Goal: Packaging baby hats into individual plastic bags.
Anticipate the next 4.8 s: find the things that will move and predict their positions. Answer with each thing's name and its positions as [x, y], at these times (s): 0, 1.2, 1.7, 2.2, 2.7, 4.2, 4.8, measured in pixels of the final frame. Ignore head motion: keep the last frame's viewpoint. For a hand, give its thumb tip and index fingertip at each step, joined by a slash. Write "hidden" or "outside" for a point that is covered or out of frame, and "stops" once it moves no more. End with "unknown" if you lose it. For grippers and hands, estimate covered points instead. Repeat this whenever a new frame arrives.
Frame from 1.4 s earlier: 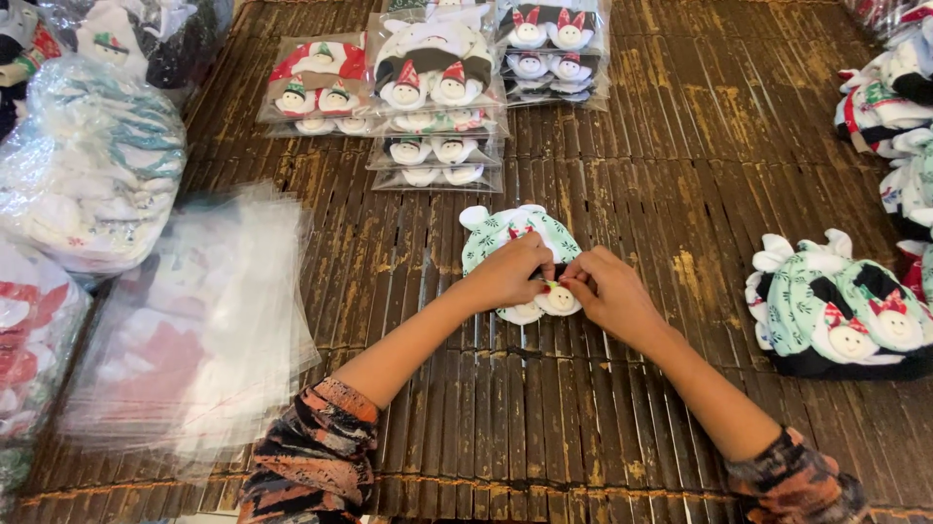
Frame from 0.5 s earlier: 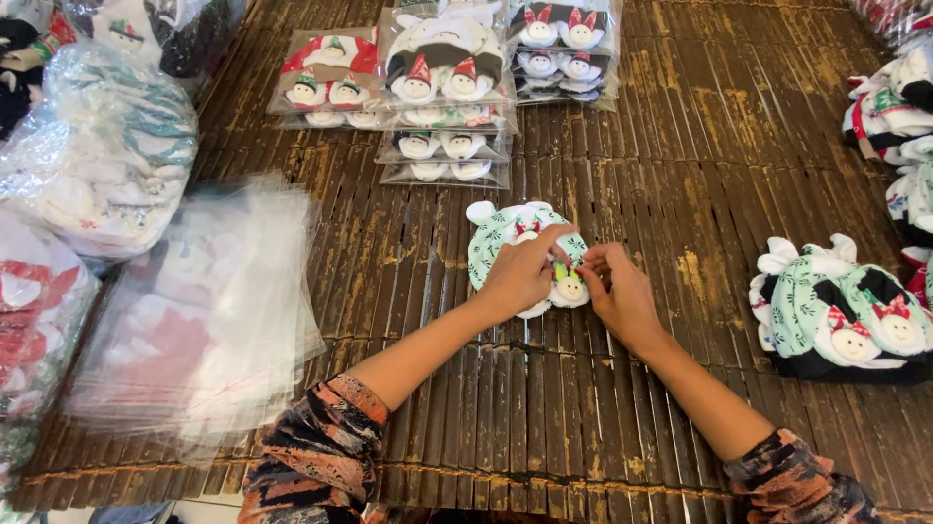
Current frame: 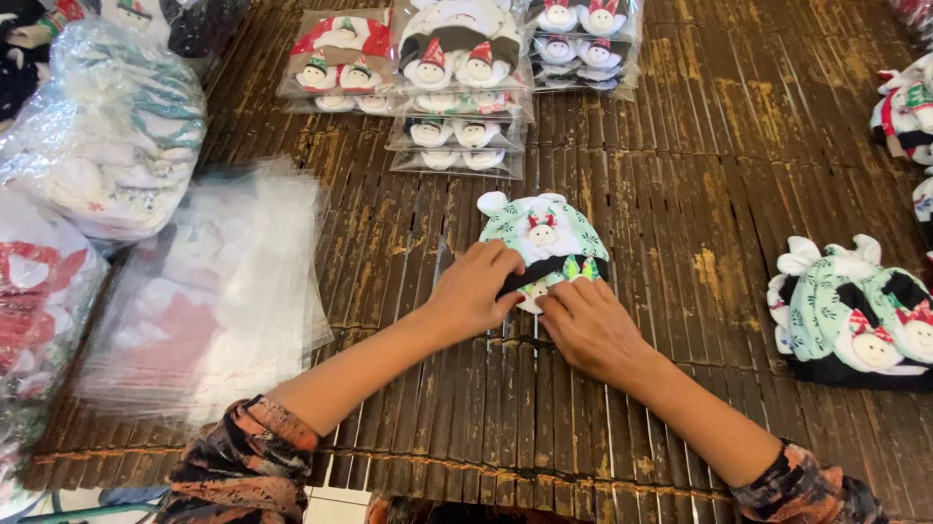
left hand: [514, 297]/[515, 273] [519, 286]/[521, 281] [518, 281]/[519, 280] [521, 269]/[526, 257] [540, 271]/[536, 267] [535, 269]/[538, 244] [533, 260]/[530, 254]
right hand: [543, 309]/[545, 301] [546, 283]/[541, 276] [545, 291]/[548, 268] [550, 268]/[551, 238] [588, 287]/[590, 266] [615, 265]/[608, 244] [581, 258]/[579, 253]

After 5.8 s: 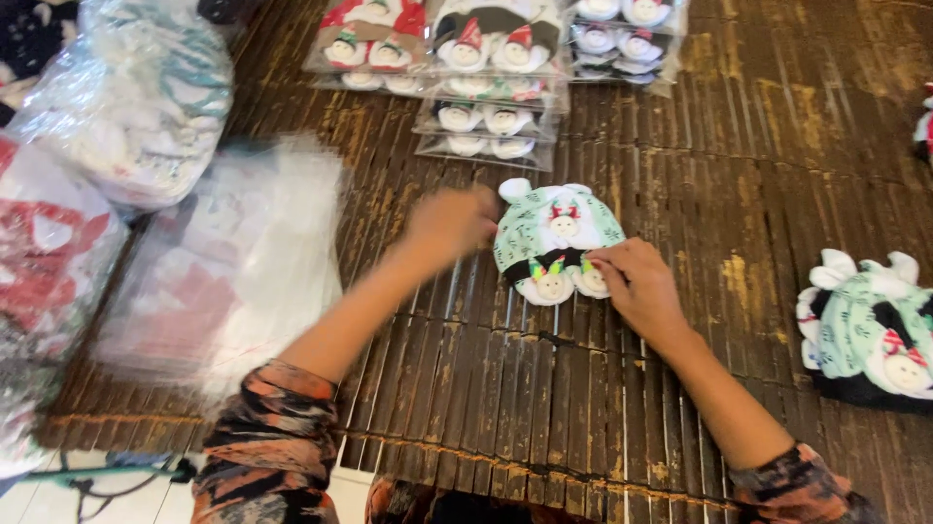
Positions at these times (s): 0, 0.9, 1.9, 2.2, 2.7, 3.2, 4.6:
mint leaf-print baby hat with black brim: [560, 230] [560, 230] [560, 230] [560, 230] [568, 243] [607, 297] [721, 265]
baby bootie with green-eared bunny face: [547, 285] [547, 285] [547, 285] [547, 285] [548, 299] [627, 351] [744, 366]
clear plastic bag: hidden [417, 264] [554, 219] [554, 170] [564, 159] [565, 191] [567, 211]
left hand: [491, 226]/[483, 225] [424, 176]/[414, 166] [513, 238]/[531, 221] [499, 189]/[511, 162] [516, 158]/[527, 132] [604, 261]/[613, 240] [627, 287]/[618, 295]
right hand: [598, 264]/[592, 258] [518, 317]/[536, 231] [651, 205]/[590, 255] [627, 233]/[643, 253] [601, 250]/[618, 226] [634, 283]/[631, 277] [759, 331]/[763, 269]

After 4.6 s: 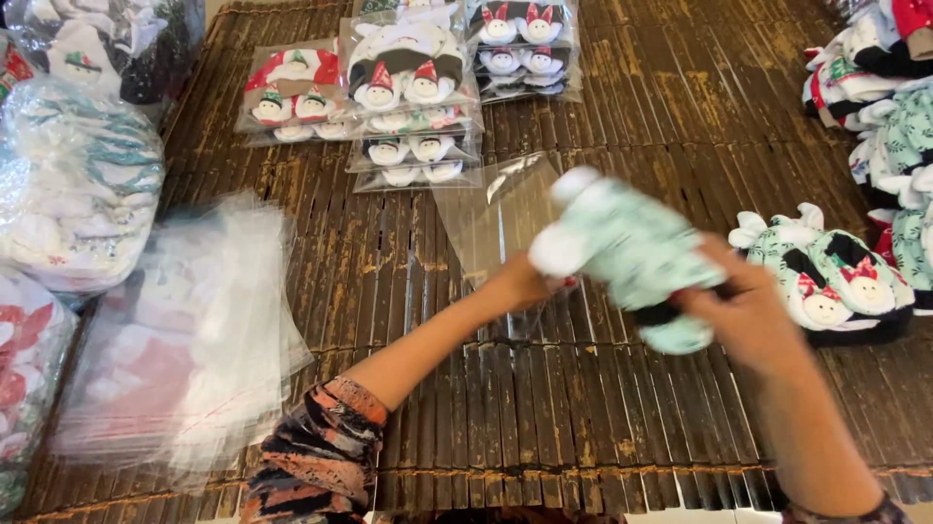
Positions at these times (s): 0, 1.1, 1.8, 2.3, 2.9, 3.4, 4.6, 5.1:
mint leaf-print baby hat with black brim: [630, 247] [571, 271] [533, 270] [541, 266] [543, 267] [546, 262] stops
baby bootie with green-eared bunny face: hidden hidden [586, 304] [585, 309] [565, 322] [561, 314] hidden hidden
baby bootie with green-eared bunny face: [676, 335] [592, 330] [559, 340] [538, 326] [522, 326] [523, 320] stops
clear plastic bag: [503, 221] [486, 222] [494, 226] [526, 215] [540, 225] [548, 221] [541, 227] [538, 229]
left hand: [569, 282]/[563, 291] [547, 262]/[568, 248] [566, 315]/[579, 272] [508, 324]/[533, 286] [518, 314]/[521, 278] [490, 312]/[506, 296] [505, 287]/[513, 278] [515, 297]/[513, 282]
right hand: [683, 301]/[676, 244] [582, 295]/[583, 271] [594, 274]/[613, 245] [594, 280]/[593, 262] [568, 309]/[574, 285] [570, 337]/[564, 289] [540, 308]/[550, 303] [546, 287]/[553, 294]

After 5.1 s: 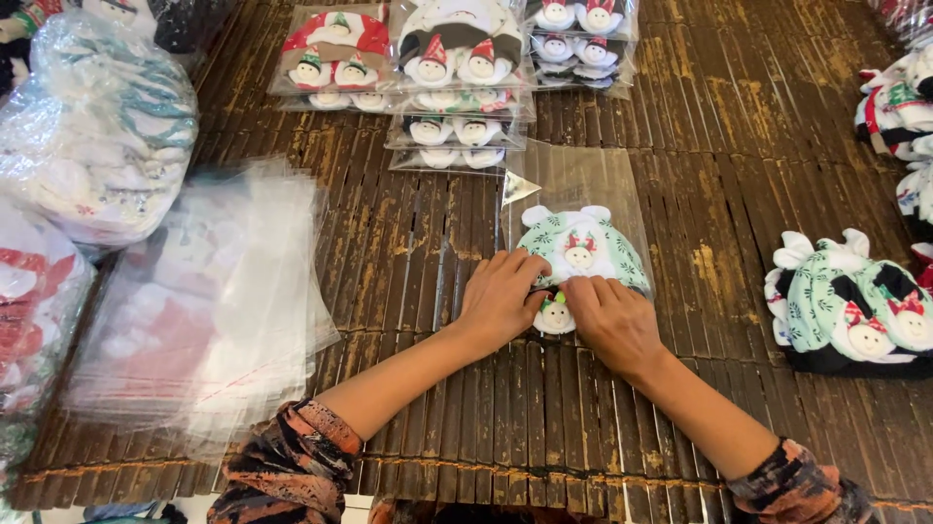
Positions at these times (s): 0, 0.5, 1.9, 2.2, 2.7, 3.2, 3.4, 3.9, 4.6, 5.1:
mint leaf-print baby hat with black brim: [580, 255] [580, 252] [578, 237] [578, 237] [574, 240] [580, 267] [568, 251] [560, 240] [553, 237] [560, 221]
baby bootie with green-eared bunny face: hidden [621, 295] [621, 295] [621, 295] [615, 295] [607, 292] [605, 290] [599, 287] [591, 282] [593, 250]
baby bootie with green-eared bunny face: [554, 314] [545, 310] [552, 288] [552, 288] [552, 288] [552, 288] [552, 288] [552, 288] [535, 288] [530, 247]
clear plastic bag: [574, 224] [576, 220] [572, 229] [576, 240] [575, 240] [578, 270] [567, 265] [567, 269] [562, 266] [564, 232]
left hand: [542, 292]/[543, 277] [535, 289]/[533, 275] [521, 286]/[527, 287] [553, 317]/[579, 280] [564, 319]/[593, 276] [563, 357]/[603, 312] [560, 355]/[596, 314] [559, 355]/[557, 282] [509, 307]/[504, 304] [487, 263]/[490, 259]
right hand: [575, 285]/[582, 293] [574, 327]/[553, 299] [625, 302]/[635, 296] [631, 341]/[641, 291] [564, 333]/[561, 290] [570, 354]/[559, 309] [566, 346]/[549, 285] [573, 371]/[564, 306] [642, 280]/[644, 284] [651, 262]/[646, 264]

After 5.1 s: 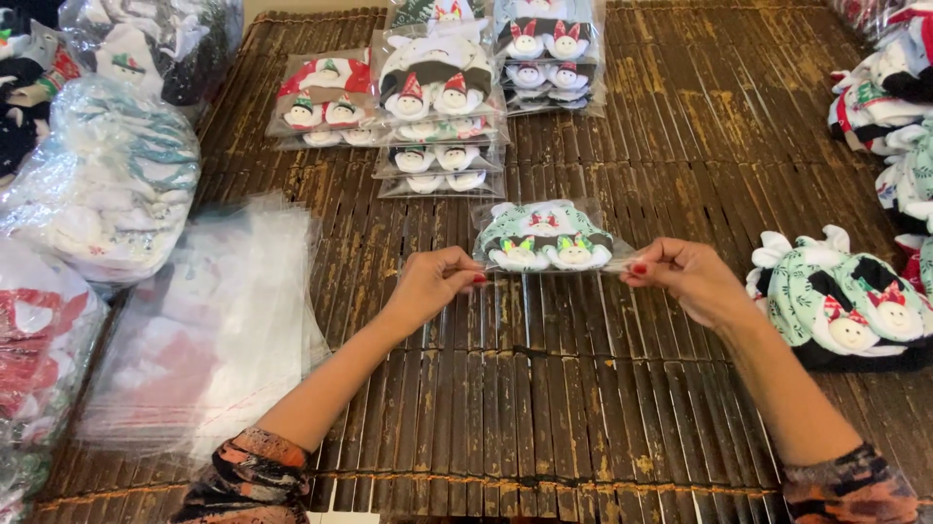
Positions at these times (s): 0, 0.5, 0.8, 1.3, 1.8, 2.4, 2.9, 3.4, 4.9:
mint leaf-print baby hat with black brim: [544, 229] [534, 231] [534, 232] [583, 183] [564, 140] [558, 128] stops
baby bootie with green-eared bunny face: [577, 255] [563, 272] [562, 276] [604, 238] [587, 176] [582, 163] stops
baby bootie with green-eared bunny face: [518, 256] [509, 270] [509, 272] [552, 235] [545, 203] [536, 162] stops
clear plastic bag: [548, 239] [536, 241] [535, 244] [584, 196] [565, 149] [562, 137] stops
mint leaf-print baby hat with black brim: [840, 300] [840, 300] [840, 300] [840, 300] [840, 300] [840, 300] [828, 278] [570, 283] [519, 284]
mint baby bootie with red-eared bunny face: [888, 304] [888, 304] [888, 304] [888, 304] [888, 304] [888, 304] hidden hidden [620, 248]
left hand: [477, 274]/[479, 270] [478, 282]/[475, 283] [483, 250]/[460, 240] [530, 218]/[530, 198] [541, 167]/[544, 149] [557, 269]/[558, 259] [530, 299]/[539, 286] [539, 244]/[557, 262] [473, 266]/[466, 220]
right hand: [639, 264]/[635, 265] [617, 277]/[611, 281] [598, 250]/[608, 249] [649, 235]/[646, 209] [621, 177]/[614, 158] [646, 179]/[644, 163] [822, 300]/[830, 261] [576, 300]/[588, 284] [632, 263]/[621, 249]

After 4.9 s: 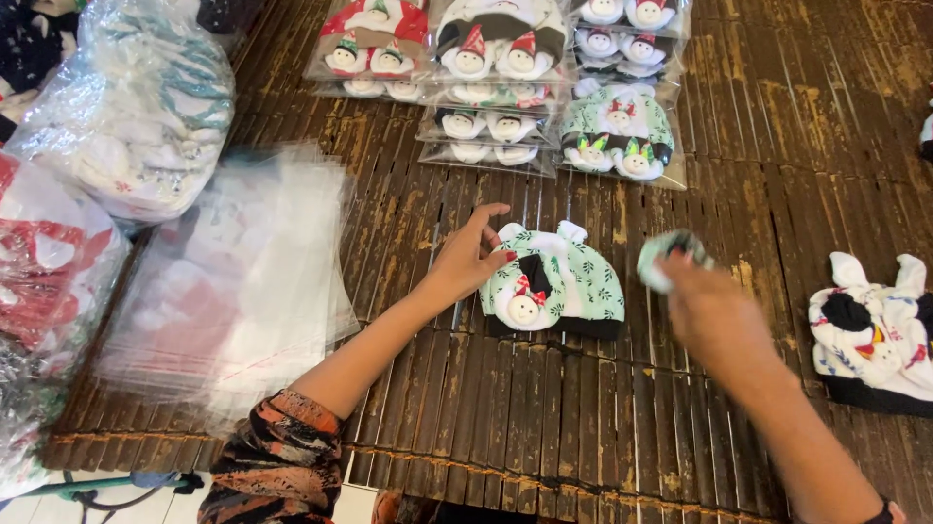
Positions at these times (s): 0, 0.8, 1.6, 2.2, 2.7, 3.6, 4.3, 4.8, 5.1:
mint leaf-print baby hat with black brim: [554, 285] [557, 295] [569, 249] [568, 256] [568, 256] [567, 260] [577, 259] [576, 244] [565, 241]
mint baby bootie with red-eared bunny face: [671, 262] [695, 296] stops
mint baby bootie with red-eared bunny face: [523, 293] [565, 251] [608, 236] [578, 278] [580, 281] [587, 249] [649, 232] [559, 289] [545, 280]
left hand: [507, 259]/[506, 209] [527, 283]/[528, 286] [570, 292]/[586, 273] [558, 282]/[551, 235] [551, 266]/[565, 229] [527, 291]/[532, 281] [545, 270]/[541, 265] [562, 268]/[564, 264] [511, 281]/[533, 257]
right hand: [680, 280]/[669, 262] [597, 257]/[592, 248] [621, 254]/[622, 244] [598, 296]/[602, 260] [600, 289]/[606, 279] [602, 272]/[602, 259] [650, 244]/[652, 236] [562, 295]/[564, 286] [567, 291]/[565, 276]

